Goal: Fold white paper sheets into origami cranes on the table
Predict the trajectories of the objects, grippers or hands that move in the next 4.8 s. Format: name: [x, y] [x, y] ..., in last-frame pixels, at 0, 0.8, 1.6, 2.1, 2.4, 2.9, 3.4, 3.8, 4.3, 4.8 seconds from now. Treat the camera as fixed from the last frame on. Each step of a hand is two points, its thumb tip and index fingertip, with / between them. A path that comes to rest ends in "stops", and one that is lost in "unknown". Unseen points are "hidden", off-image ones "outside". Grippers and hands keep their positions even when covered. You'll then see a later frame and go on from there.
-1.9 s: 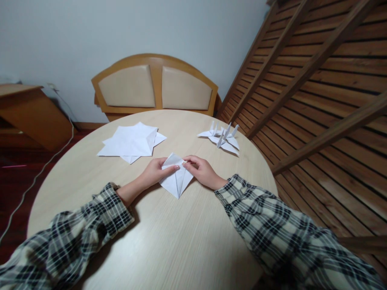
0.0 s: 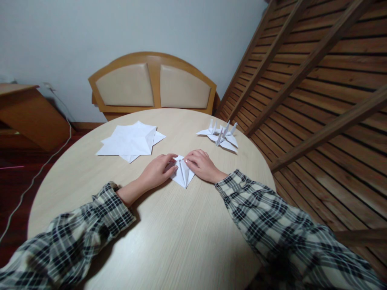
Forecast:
left hand: [176, 167]/[178, 158] [178, 165]/[177, 161] [174, 174]/[171, 170] [173, 171]/[171, 170] [174, 173]/[172, 170] [168, 176]/[174, 169] [170, 172]/[176, 168] [167, 171]/[173, 167] [165, 171]/[171, 166] [168, 166]/[171, 164]
right hand: [186, 161]/[183, 162] [187, 155]/[190, 168] [187, 155]/[189, 168] [187, 155]/[189, 168] [187, 155]/[189, 168] [189, 155]/[189, 168] [188, 155]/[189, 167] [188, 158]/[186, 165] stops

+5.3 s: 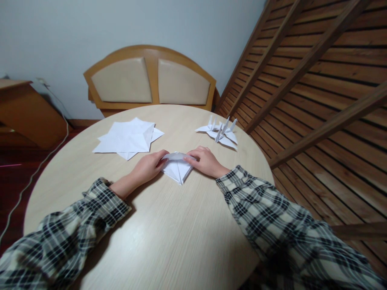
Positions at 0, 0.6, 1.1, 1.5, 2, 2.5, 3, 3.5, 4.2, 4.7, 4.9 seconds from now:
left hand: [166, 161]/[168, 160] [166, 158]/[163, 163] [166, 159]/[168, 159] [165, 161]/[170, 157] [166, 158]/[169, 151] [162, 150]/[169, 152] [165, 161]/[173, 157] [167, 160]/[173, 157] stops

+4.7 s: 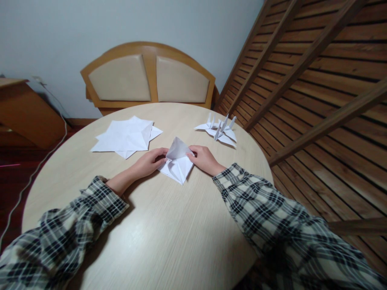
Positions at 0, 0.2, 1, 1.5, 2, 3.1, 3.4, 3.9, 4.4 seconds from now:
right hand: [188, 153]/[189, 158] [188, 153]/[188, 158] [185, 153]/[180, 134] [183, 154]/[179, 154] [184, 152]/[180, 154] [186, 151]/[184, 146] [186, 152]/[184, 148] [189, 149]/[185, 145] [186, 155]/[181, 153]

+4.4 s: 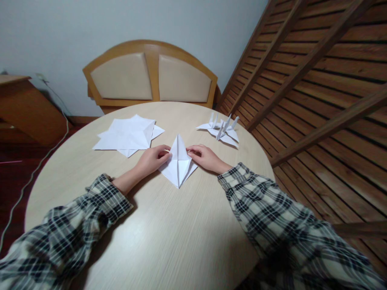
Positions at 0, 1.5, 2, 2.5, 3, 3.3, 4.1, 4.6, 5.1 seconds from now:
partly folded white origami paper: [178, 163] [179, 162] [178, 162] [178, 163] [178, 164] [178, 164] [180, 163] [176, 157] [176, 155]
left hand: [170, 155]/[172, 152] [172, 156]/[173, 150] [172, 157]/[174, 147] [172, 157]/[172, 158] [177, 166]/[179, 156] [177, 175]/[178, 155] [180, 171]/[180, 159] [167, 163]/[177, 158] [172, 166]/[176, 156]
right hand: [188, 154]/[184, 153] [184, 156]/[182, 147] [182, 159]/[182, 145] [182, 159]/[184, 153] [182, 160]/[177, 151] [181, 163]/[176, 151] [181, 164]/[180, 151] [189, 158]/[189, 155] [190, 158]/[185, 151]

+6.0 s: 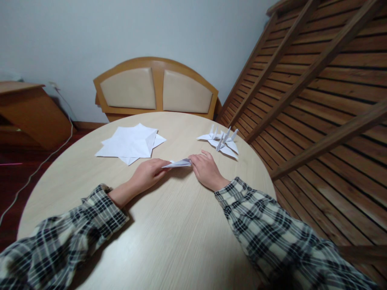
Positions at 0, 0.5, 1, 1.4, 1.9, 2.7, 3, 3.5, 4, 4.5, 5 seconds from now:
left hand: [167, 170]/[172, 167] [167, 158]/[167, 157] [164, 163]/[163, 150] [167, 171]/[177, 166] [169, 172]/[176, 167] [172, 176]/[178, 169] [171, 176]/[176, 167] [171, 180]/[175, 169] [170, 182]/[174, 172] [178, 173]/[176, 169] [176, 180]/[176, 170]
right hand: [192, 162]/[186, 160] [188, 171]/[177, 161] [186, 173]/[179, 172] [187, 174]/[178, 172] [185, 174]/[182, 173] [188, 173]/[184, 173] [185, 172]/[183, 172] [185, 170]/[185, 163] [183, 174]/[186, 172] stops

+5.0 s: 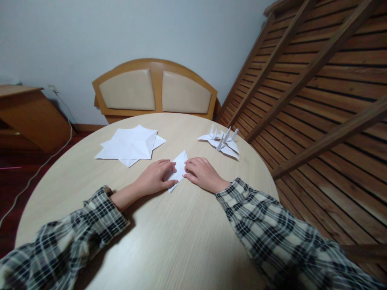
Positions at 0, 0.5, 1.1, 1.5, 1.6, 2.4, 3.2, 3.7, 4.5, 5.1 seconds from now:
left hand: [177, 181]/[176, 171] [175, 189]/[176, 173] [175, 192]/[179, 170] [181, 190]/[179, 169] [182, 189]/[179, 169] [181, 191]/[180, 168] [175, 173]/[173, 166] [166, 163]/[166, 165] [168, 178]/[178, 174] [173, 178]/[181, 172]
right hand: [183, 176]/[186, 172] [182, 177]/[188, 171] [180, 181]/[184, 171] [180, 180]/[182, 170] [181, 180]/[182, 171] [185, 170]/[188, 160] [181, 180]/[181, 173] [181, 179]/[181, 174] [190, 170]/[184, 170] [181, 179]/[181, 172]

